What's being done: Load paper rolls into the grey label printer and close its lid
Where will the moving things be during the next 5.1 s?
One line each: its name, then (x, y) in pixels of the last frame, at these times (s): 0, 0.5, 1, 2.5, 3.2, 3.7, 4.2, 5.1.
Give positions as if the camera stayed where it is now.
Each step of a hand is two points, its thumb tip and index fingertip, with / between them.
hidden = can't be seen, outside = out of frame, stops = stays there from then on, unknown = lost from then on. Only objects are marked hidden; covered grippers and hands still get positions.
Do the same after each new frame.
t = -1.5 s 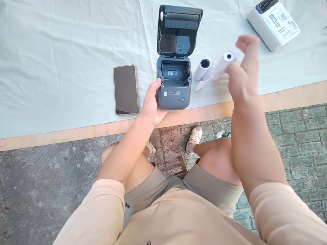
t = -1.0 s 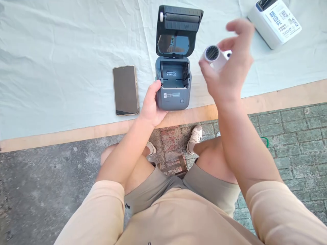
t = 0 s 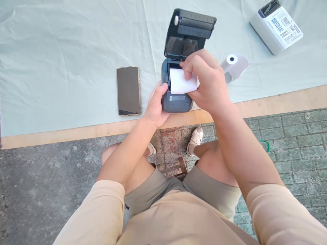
paper roll with wide black core: (183, 81) (181, 79) (179, 84) (187, 89) (211, 65) (206, 74) (198, 72) (198, 73)
paper roll with narrow core: (229, 64) (229, 64) (229, 64) (229, 64) (229, 64) (229, 64) (229, 64) (253, 41)
left hand: (167, 77)/(173, 82) (164, 74)/(173, 83) (176, 91)/(172, 83) (171, 81)/(177, 80) (154, 77)/(171, 80) (154, 75)/(171, 80) stops
right hand: (183, 82)/(189, 81) (185, 84)/(182, 85) (203, 63)/(205, 64) (186, 74)/(183, 79) (215, 58)/(209, 53) (198, 70)/(202, 57) (191, 77)/(195, 68) (197, 56)/(199, 46)

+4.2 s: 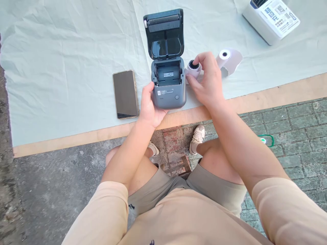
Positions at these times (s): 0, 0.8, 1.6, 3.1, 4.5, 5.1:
paper roll with wide black core: (193, 70) (191, 72) (191, 72) (191, 72) (191, 72) (196, 94)
paper roll with narrow core: (223, 59) (241, 36) (169, 84) (171, 85) (218, 66) (220, 63)
left hand: (149, 76)/(166, 80) (149, 75)/(166, 81) (157, 76)/(166, 82) (149, 75)/(166, 80) (152, 74)/(166, 82) (148, 73)/(167, 82)
right hand: (186, 76)/(190, 67) (189, 55)/(189, 45) (168, 92)/(166, 95) (183, 64)/(199, 62) (209, 77)/(221, 50) (193, 93)/(189, 91)

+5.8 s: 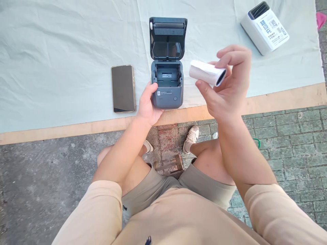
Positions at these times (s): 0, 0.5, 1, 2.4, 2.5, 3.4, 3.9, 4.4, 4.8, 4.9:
paper roll with wide black core: (207, 73) (171, 72) (167, 69) (164, 80) (163, 81) hidden hidden hidden (172, 84) (174, 85)
left hand: (156, 80)/(162, 81) (163, 81)/(164, 81) (164, 81)/(164, 80) (152, 74)/(164, 82) (156, 76)/(164, 82) (156, 75)/(168, 80) (148, 78)/(164, 80) (149, 77)/(164, 81) (148, 75)/(167, 80) (158, 79)/(169, 84)
right hand: (196, 87)/(205, 71) (177, 81)/(183, 79) (180, 79)/(186, 81) (171, 83)/(168, 89) (170, 86)/(166, 92) (166, 85)/(173, 62) (175, 83)/(174, 63) (167, 88)/(170, 62) (185, 65)/(192, 77) (180, 72)/(178, 84)

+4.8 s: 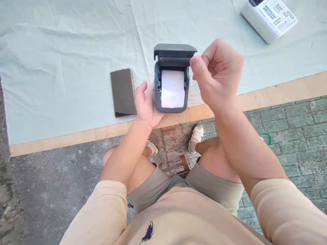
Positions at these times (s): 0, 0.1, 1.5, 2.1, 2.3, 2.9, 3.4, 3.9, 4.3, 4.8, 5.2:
grey label printer: (172, 85) (173, 86) (166, 83) (168, 83) (169, 85) (165, 85) (174, 89) (172, 89) (170, 87) (177, 90) (169, 85)
paper roll with wide black core: (173, 83) (174, 84) (197, 81) stops
paper roll with narrow core: (219, 62) (219, 62) (219, 62) (233, 39) (181, 69) (162, 85) hidden hidden hidden (179, 91) (239, 40)
left hand: (147, 77)/(167, 79) (157, 80)/(170, 83) (147, 75)/(164, 80) (149, 75)/(163, 80) (157, 79)/(164, 83) (158, 80)/(164, 84) (172, 99)/(169, 88) (152, 80)/(167, 85) (150, 82)/(163, 82) (173, 91)/(170, 84) (154, 79)/(166, 83)
right hand: (185, 61)/(194, 74) (180, 70)/(178, 83) (187, 87)/(195, 72) (220, 51)/(240, 44) (179, 79)/(184, 66) (161, 94)/(165, 97) (186, 68)/(186, 44) (172, 92)/(167, 73) (172, 82)/(181, 76) (184, 89)/(176, 85) (247, 43)/(245, 31)

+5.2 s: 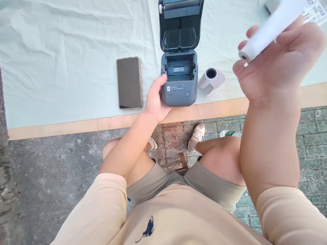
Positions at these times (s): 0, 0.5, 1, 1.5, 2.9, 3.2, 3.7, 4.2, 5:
grey label printer: (179, 78) (181, 79) (181, 78) (182, 79) (190, 83) (188, 83) (183, 83) (187, 83) (174, 76)
paper roll with wide black core: (209, 78) (209, 78) (212, 75) (201, 57) hidden hidden hidden (190, 80) (212, 58)
paper roll with narrow core: (266, 33) (243, 62) (248, 60) stops
left hand: (164, 70)/(176, 76) (167, 69)/(175, 76) (169, 72)/(177, 74) (172, 72)/(175, 76) (185, 99)/(181, 78) (168, 74)/(182, 75) (164, 68)/(177, 75) (179, 77)/(181, 76) (157, 65)/(169, 74)
right hand: (271, 39)/(270, 25) (229, 72)/(244, 48) (196, 80)/(211, 66) (197, 75)/(199, 53) (214, 48)/(214, 33) (183, 87)/(190, 53) (188, 94)/(190, 52) (198, 69)/(197, 70) (211, 66)/(203, 50)

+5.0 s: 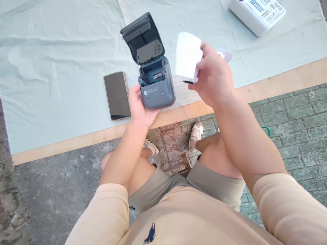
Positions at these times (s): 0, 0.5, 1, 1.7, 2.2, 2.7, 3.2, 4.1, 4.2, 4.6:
grey label printer: (157, 84) (157, 84) (159, 83) (165, 89) (166, 89) (167, 87) (168, 88) (162, 87) (162, 86) (172, 89)
paper roll with wide black core: (189, 63) (191, 73) (191, 75) (191, 75) (191, 75) (191, 75) (191, 75) hidden hidden hidden
paper roll with narrow core: (222, 57) (222, 57) (215, 62) (165, 70) (163, 84) (166, 86) hidden hidden hidden (175, 88)
left hand: (138, 78)/(152, 83) (140, 78)/(152, 84) (140, 79)/(153, 81) (147, 82)/(156, 81) (150, 81)/(159, 83) (162, 87)/(161, 83) (168, 101)/(163, 82) (145, 81)/(155, 80) (141, 79)/(156, 80) (163, 86)/(164, 80)
right hand: (189, 70)/(179, 57) (183, 78)/(183, 58) (206, 69)/(226, 44) (175, 79)/(161, 76) (163, 81)/(160, 90) (187, 68)/(184, 52) (172, 80)/(170, 58) (169, 87)/(162, 68) (167, 75)/(171, 64) (176, 86)/(169, 84)

